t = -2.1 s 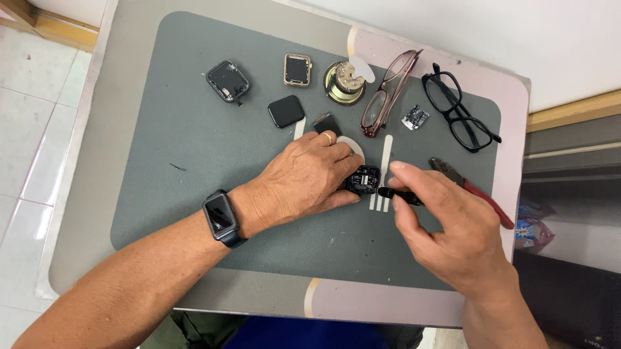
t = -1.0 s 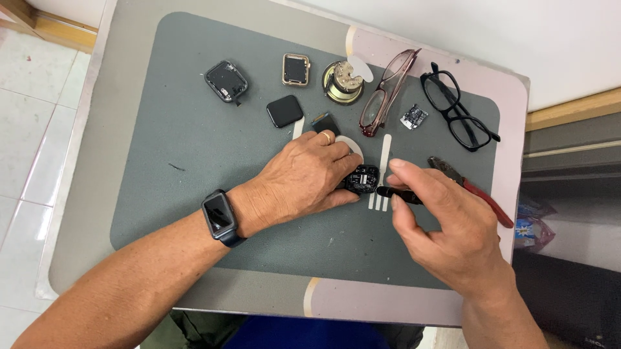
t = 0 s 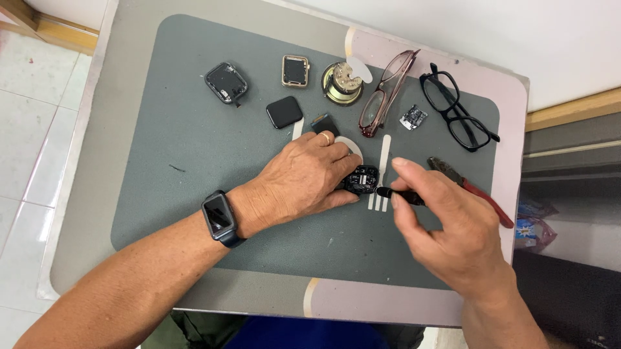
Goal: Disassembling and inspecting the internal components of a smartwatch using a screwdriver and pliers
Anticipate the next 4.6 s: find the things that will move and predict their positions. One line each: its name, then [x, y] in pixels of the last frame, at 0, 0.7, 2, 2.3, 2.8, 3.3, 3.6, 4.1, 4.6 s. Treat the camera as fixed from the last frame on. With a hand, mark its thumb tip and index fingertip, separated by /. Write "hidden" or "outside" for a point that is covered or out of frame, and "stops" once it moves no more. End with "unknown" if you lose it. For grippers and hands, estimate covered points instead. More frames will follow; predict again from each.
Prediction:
black precision screwdriver: [407, 196] [409, 198] [396, 189] [415, 194] [414, 195] [416, 197] [422, 194] [429, 172] [433, 172]
left hand: [356, 202]/[353, 165] [355, 203]/[353, 164] [356, 202]/[353, 165] [355, 202]/[352, 165] [355, 202]/[353, 166] [356, 201]/[353, 165] [357, 202]/[352, 165] [366, 195]/[365, 163] [365, 173]/[362, 170]
right hand: [400, 191]/[399, 164] [391, 189]/[405, 161] [396, 188]/[400, 164] [393, 177]/[414, 171] [408, 185]/[409, 168] [410, 186]/[415, 172] [433, 183]/[444, 169] [448, 160]/[455, 143] [458, 158]/[465, 147]

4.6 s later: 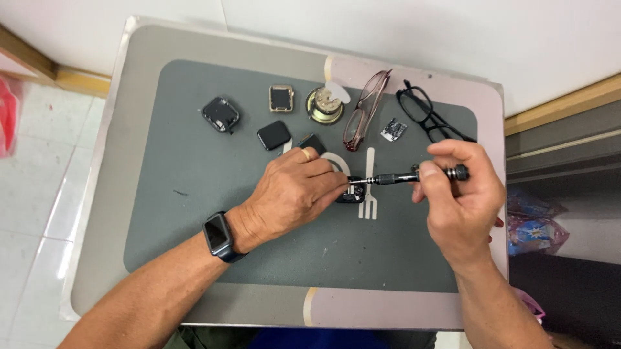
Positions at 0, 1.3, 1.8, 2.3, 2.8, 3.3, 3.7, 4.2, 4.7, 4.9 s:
black precision screwdriver: [408, 177] [413, 262] [411, 260] [427, 253] [485, 269] [454, 149] [431, 128] [416, 136] [417, 134] [417, 140]
open black smartwatch body: [349, 191] [395, 191] [395, 191] [395, 191] [365, 191] [365, 182] [364, 172] [364, 173] [372, 168] [365, 159]
left hand: [347, 184]/[344, 181] outside unknown
right hand: [428, 163]/[433, 153] [433, 265]/[427, 251] [431, 265]/[425, 250] [447, 266]/[439, 245] [497, 284]/[491, 256] [459, 161]/[459, 141] [433, 143]/[437, 126] [422, 145]/[424, 127] [424, 145]/[425, 129] [430, 154]/[429, 137]

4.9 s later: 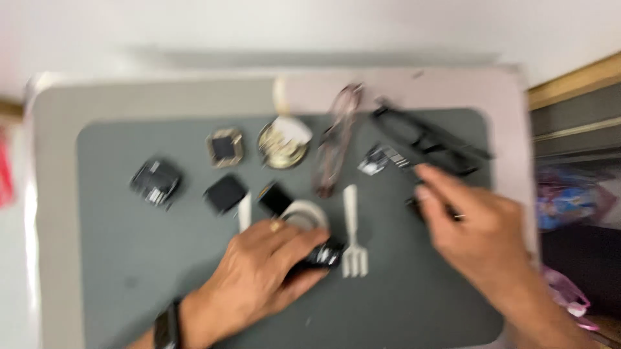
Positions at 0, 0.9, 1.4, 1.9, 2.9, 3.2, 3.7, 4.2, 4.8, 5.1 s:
black precision screwdriver: [409, 172] [410, 254] [419, 241] [421, 238] [417, 247] [418, 246] [419, 238] [393, 241] [381, 241] [380, 238]
open black smartwatch body: [323, 254] [312, 242] [313, 248] [312, 243] [315, 251] [316, 246] [324, 253] [313, 259] [306, 260] [306, 260]
left hand: [326, 269]/[325, 234] [313, 263]/[318, 217] [312, 265]/[321, 225] [313, 268]/[319, 218] [312, 269]/[325, 233] [312, 268]/[323, 226] [323, 283]/[325, 236] [309, 282]/[305, 242] [271, 211]/[288, 191] [269, 229]/[270, 202]
right hand: [428, 189]/[424, 168] [410, 245]/[414, 254] [418, 235]/[432, 223] [416, 232]/[427, 215] [407, 243]/[415, 225] [406, 243]/[413, 223] [416, 231]/[428, 220] [398, 245]/[376, 248] [380, 245]/[362, 244] [381, 244]/[361, 246]

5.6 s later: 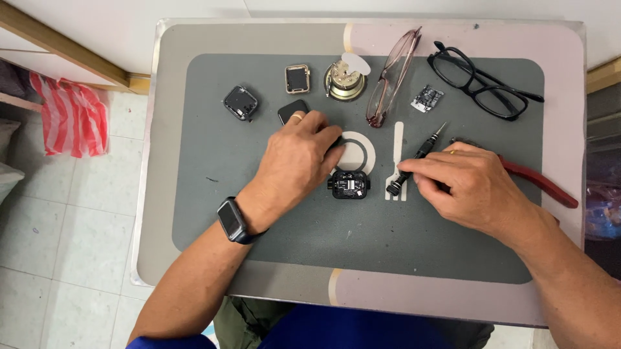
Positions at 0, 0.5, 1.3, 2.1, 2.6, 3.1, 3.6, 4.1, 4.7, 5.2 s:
black precision screwdriver: [417, 158] [422, 158] [418, 145] stops
open black smartwatch body: [349, 184] [349, 184] [344, 186] [346, 172] [345, 168] [345, 169] [346, 185] [348, 189] [360, 176] [362, 176]
small black display panel with gold ribbon: [336, 142] [344, 181] [357, 192] [342, 220] [347, 214] [384, 176] [373, 184] [354, 188] [361, 180] [362, 179]
left hand: [343, 146]/[332, 140] [351, 196]/[362, 157] [346, 198]/[355, 173] [337, 164]/[351, 156] [337, 158]/[344, 151] [340, 157]/[349, 147] [351, 166]/[359, 157] [356, 167]/[364, 163] [358, 182]/[368, 143] [356, 178]/[364, 147]
right hand: [421, 167]/[401, 166] [419, 167]/[404, 164] [396, 189]/[391, 173] [337, 235]/[348, 213] [352, 213]/[358, 215] [390, 183]/[379, 172] [394, 183]/[384, 182] [364, 191]/[362, 187] [373, 181]/[378, 156] [373, 187]/[371, 164]

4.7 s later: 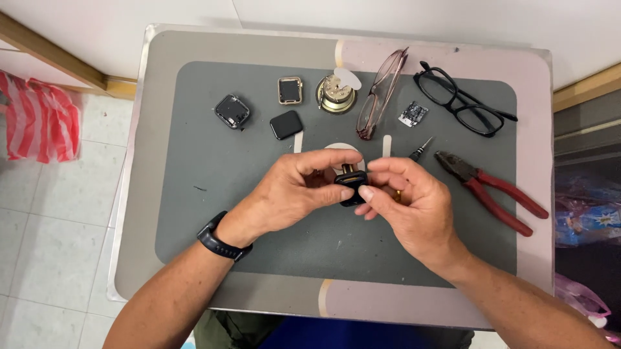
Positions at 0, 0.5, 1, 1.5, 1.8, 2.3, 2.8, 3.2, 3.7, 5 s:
open black smartwatch body: [351, 187] [353, 187] [354, 190] [353, 193] [373, 176] [374, 177] [379, 166] [380, 166] [378, 168] [371, 179]
small black display panel with gold ribbon: [352, 191] [353, 190] [355, 194] [354, 195] [374, 179] [375, 179] [380, 168] [380, 168] [379, 170] [373, 180]
black rounded watch glass cover: [285, 124] [285, 124] [285, 124] [285, 124] [285, 124] [287, 122] [336, 151] [350, 160] [353, 167] [364, 215]
left hand: [351, 193]/[360, 155] [349, 189]/[356, 159] [353, 192]/[361, 161] [352, 195]/[363, 161] [303, 141]/[303, 115] [287, 138]/[288, 102] [324, 158]/[330, 128] [335, 175]/[347, 139] [339, 179]/[349, 143] [365, 178]/[384, 161]
right hand: [364, 192]/[369, 168] [364, 198]/[362, 175] [366, 193]/[359, 180] [362, 203]/[353, 183] [380, 188]/[371, 169] [382, 187]/[376, 166] [388, 177]/[385, 148] [386, 176]/[384, 146] [385, 179]/[383, 149] [374, 187]/[365, 161]

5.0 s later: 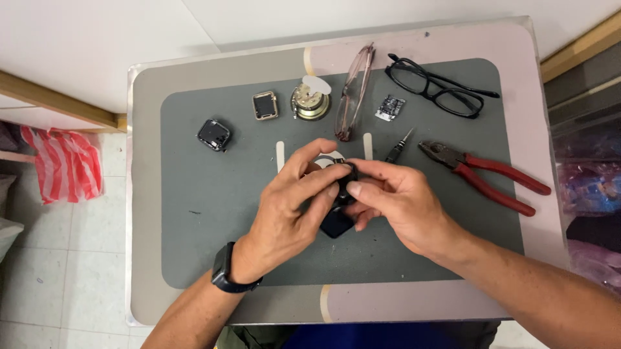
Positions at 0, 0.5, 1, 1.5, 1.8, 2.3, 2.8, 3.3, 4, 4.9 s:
open black smartwatch body: [345, 184] [359, 160] [360, 177] [367, 181] [358, 182] [356, 184] [353, 191] [350, 195] [351, 194] [345, 192]
small black display panel with gold ribbon: [347, 185] [360, 161] [363, 178] [370, 180] [359, 186] [356, 192] [353, 198] [351, 199] [351, 199] [346, 195]
black rounded watch glass cover: [336, 223] [336, 223] [344, 238] [329, 217] stops
left hand: [334, 186]/[348, 167] [340, 271]/[344, 233] [345, 251]/[340, 235] [326, 211]/[329, 196] [338, 184]/[349, 182] [345, 193]/[353, 171] [346, 201]/[352, 185] [341, 190]/[346, 194] [344, 194]/[348, 190] [335, 189]/[341, 185]
right hand: [353, 190]/[344, 165] [368, 167]/[364, 137] [377, 180]/[349, 158] [385, 180]/[355, 156] [374, 187]/[358, 153] [373, 194]/[366, 167] [366, 203]/[356, 184] [363, 196]/[351, 190] [360, 199]/[349, 183] [370, 186]/[340, 173]

